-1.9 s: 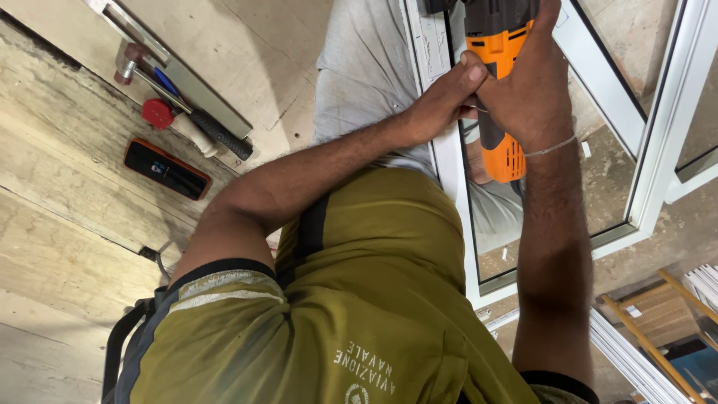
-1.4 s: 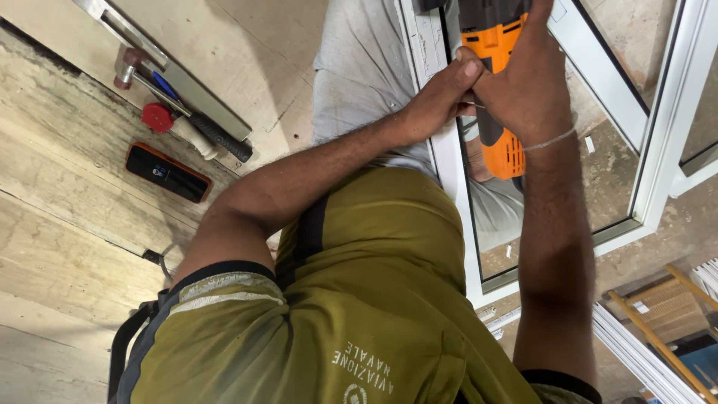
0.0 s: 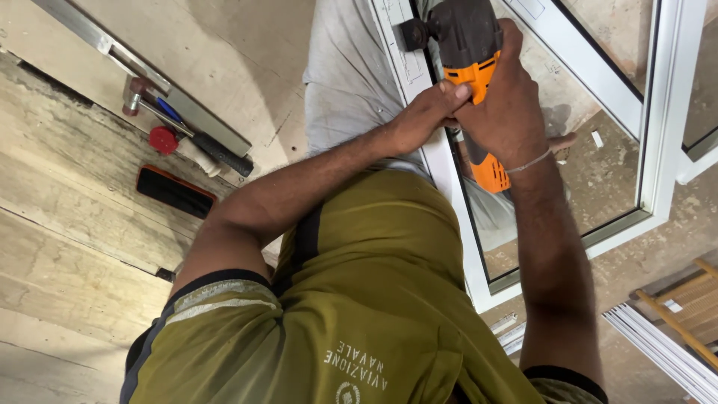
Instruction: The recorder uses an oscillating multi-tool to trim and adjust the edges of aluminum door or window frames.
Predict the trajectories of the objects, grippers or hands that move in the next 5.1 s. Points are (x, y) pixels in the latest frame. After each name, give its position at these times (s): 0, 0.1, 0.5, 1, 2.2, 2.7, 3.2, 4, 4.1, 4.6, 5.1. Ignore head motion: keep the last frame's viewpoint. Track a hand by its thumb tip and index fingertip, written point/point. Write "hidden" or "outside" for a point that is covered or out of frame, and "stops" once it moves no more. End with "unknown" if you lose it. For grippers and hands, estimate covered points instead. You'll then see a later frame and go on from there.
orange and grey oscillating multi-tool: (472, 79) (473, 79) (473, 79) (475, 78) (478, 102) (478, 109) stops
left hand: (458, 88)/(478, 108) (458, 85)/(477, 111) (460, 84)/(476, 114) (462, 83)/(474, 115) (466, 103)/(477, 130) (468, 108)/(465, 143) (473, 112)/(468, 138) (470, 111)/(463, 142) (470, 111)/(465, 141) (469, 110)/(469, 138) (472, 105)/(475, 137)
right hand: (449, 91)/(500, 19) (448, 89)/(502, 19) (447, 91)/(503, 21) (448, 90)/(505, 19) (452, 111)/(506, 45) (451, 117)/(503, 54) (455, 119)/(507, 57) (453, 123)/(508, 56) (452, 124)/(507, 55) (454, 120)/(508, 54) (456, 119)/(507, 56)

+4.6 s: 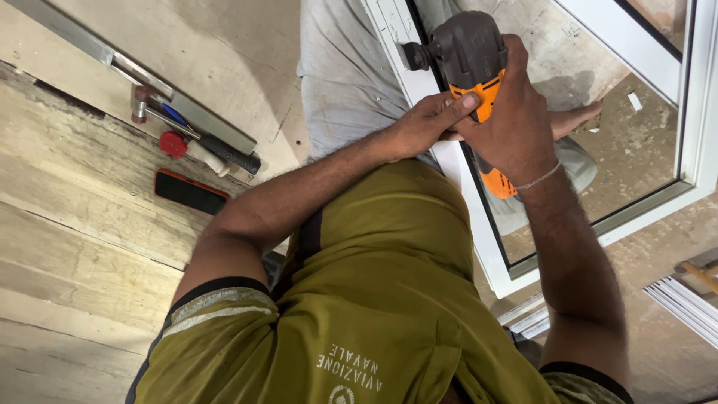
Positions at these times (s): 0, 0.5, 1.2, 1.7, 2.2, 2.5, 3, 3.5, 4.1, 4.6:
orange and grey oscillating multi-tool: (479, 95) (480, 96) (477, 87) (467, 81) (461, 59) (453, 48) (461, 80) (466, 93) (450, 41) (462, 93)
white aluminum window frame: (564, 114) (564, 114) (564, 114) (564, 114) (564, 114) (549, 109) (553, 112) stops
left hand: (468, 98)/(473, 126) (471, 93)/(480, 125) (466, 92)/(477, 110) (455, 77)/(476, 98) (439, 85)/(469, 78) (442, 96)/(471, 94) (454, 114)/(475, 114) (462, 126)/(473, 121) (461, 131)/(475, 118) (459, 130)/(469, 126)
right hand: (453, 111)/(506, 35) (456, 109)/(506, 36) (451, 95)/(507, 30) (444, 89)/(492, 17) (429, 67)/outside (419, 57)/outside (431, 88)/(480, 17) (436, 98)/(488, 31) (421, 52)/outside (437, 101)/(479, 33)

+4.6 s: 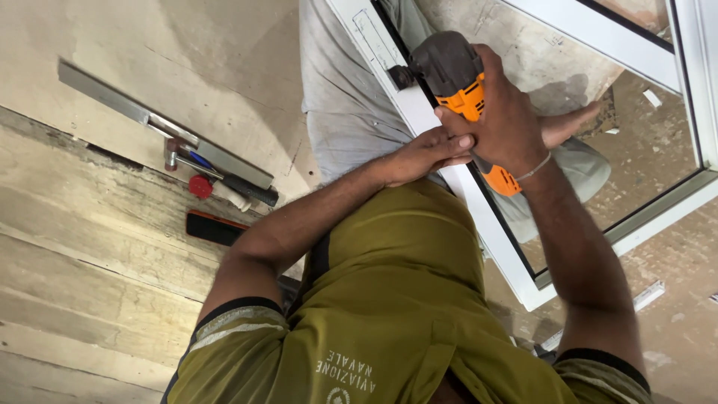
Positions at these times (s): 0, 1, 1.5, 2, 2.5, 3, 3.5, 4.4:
orange and grey oscillating multi-tool: (466, 102) (644, 127) (694, 286) (634, 221) (549, 171) (548, 168) stops
white aluminum window frame: (561, 112) (511, 79) (485, 62) (350, 29) (340, 39) (335, 42) stops
right hand: (440, 112)/(476, 44) (616, 131)/(691, 94) (667, 270)/(706, 273) (613, 218)/(672, 207) (527, 167)/(584, 140) (526, 162)/(581, 138) stops

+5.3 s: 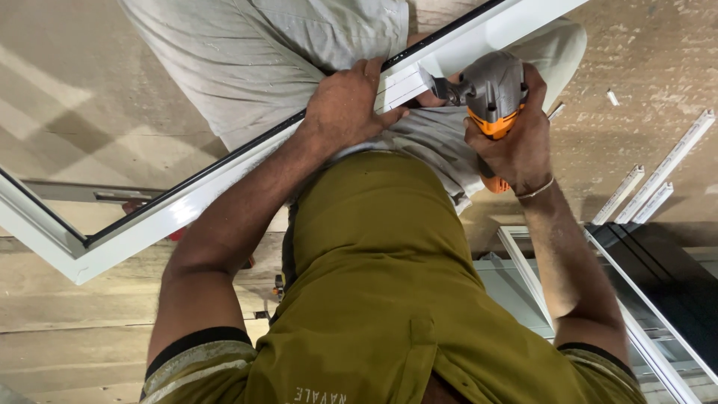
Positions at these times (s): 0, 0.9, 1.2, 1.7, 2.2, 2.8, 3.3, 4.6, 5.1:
orange and grey oscillating multi-tool: (494, 119) (492, 118) (524, 113) (553, 144) (520, 107) (483, 53) (479, 49) (476, 47) (472, 50)
white aluminum window frame: (193, 83) (192, 84) (197, 75) (241, 28) (144, 24) (172, 40) (177, 46) stops
left hand: (402, 116)/(372, 62) (399, 118)/(372, 63) (372, 131)/(347, 74) (359, 132)/(338, 76) (383, 50)/outside (382, 43)/(339, 2) (385, 49)/(338, 3) stops
right hand: (467, 124)/(524, 67) (466, 124)/(522, 65) (509, 119)/(557, 63) (535, 137)/(617, 99) (490, 112)/(568, 50) (451, 60)/outside (448, 57)/outside stops

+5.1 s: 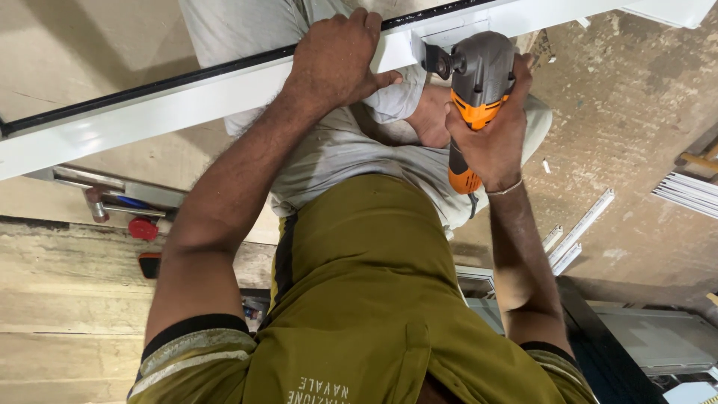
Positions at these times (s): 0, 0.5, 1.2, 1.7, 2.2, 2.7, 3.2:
orange and grey oscillating multi-tool: (477, 108) (475, 107) (475, 104) (472, 96) (581, 127) (652, 224) (709, 294)
white aluminum window frame: (185, 31) (191, 31) (191, 30) (168, 19) outside outside outside
left hand: (397, 86)/(361, 31) (396, 86)/(361, 29) (398, 83)/(364, 27) (393, 72)/(360, 17) (353, 41)/outside (227, 37)/outside (212, 21)/outside
right hand: (451, 109)/(516, 60) (451, 107)/(515, 61) (451, 103)/(513, 60) (447, 95)/(515, 45) (575, 121)/(635, 111) (700, 259)/(665, 214) outside

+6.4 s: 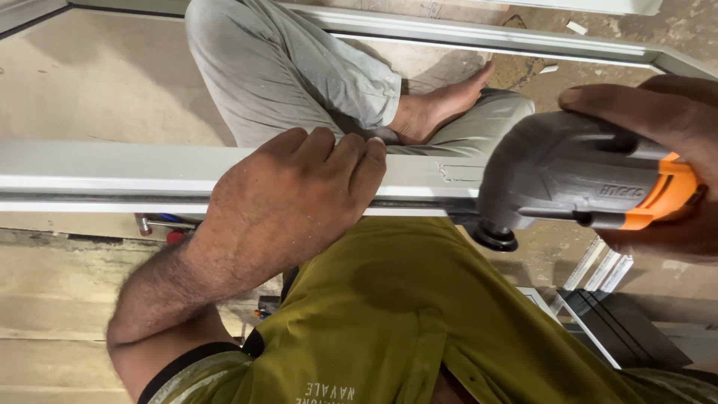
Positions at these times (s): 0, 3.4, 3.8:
orange and grey oscillating multi-tool: (639, 180) hidden (557, 201)
white aluminum window frame: (359, 107) (370, 107) (442, 126)
left hand: (344, 176)/(356, 142) (312, 182)/(328, 147) (315, 243)/(320, 164)

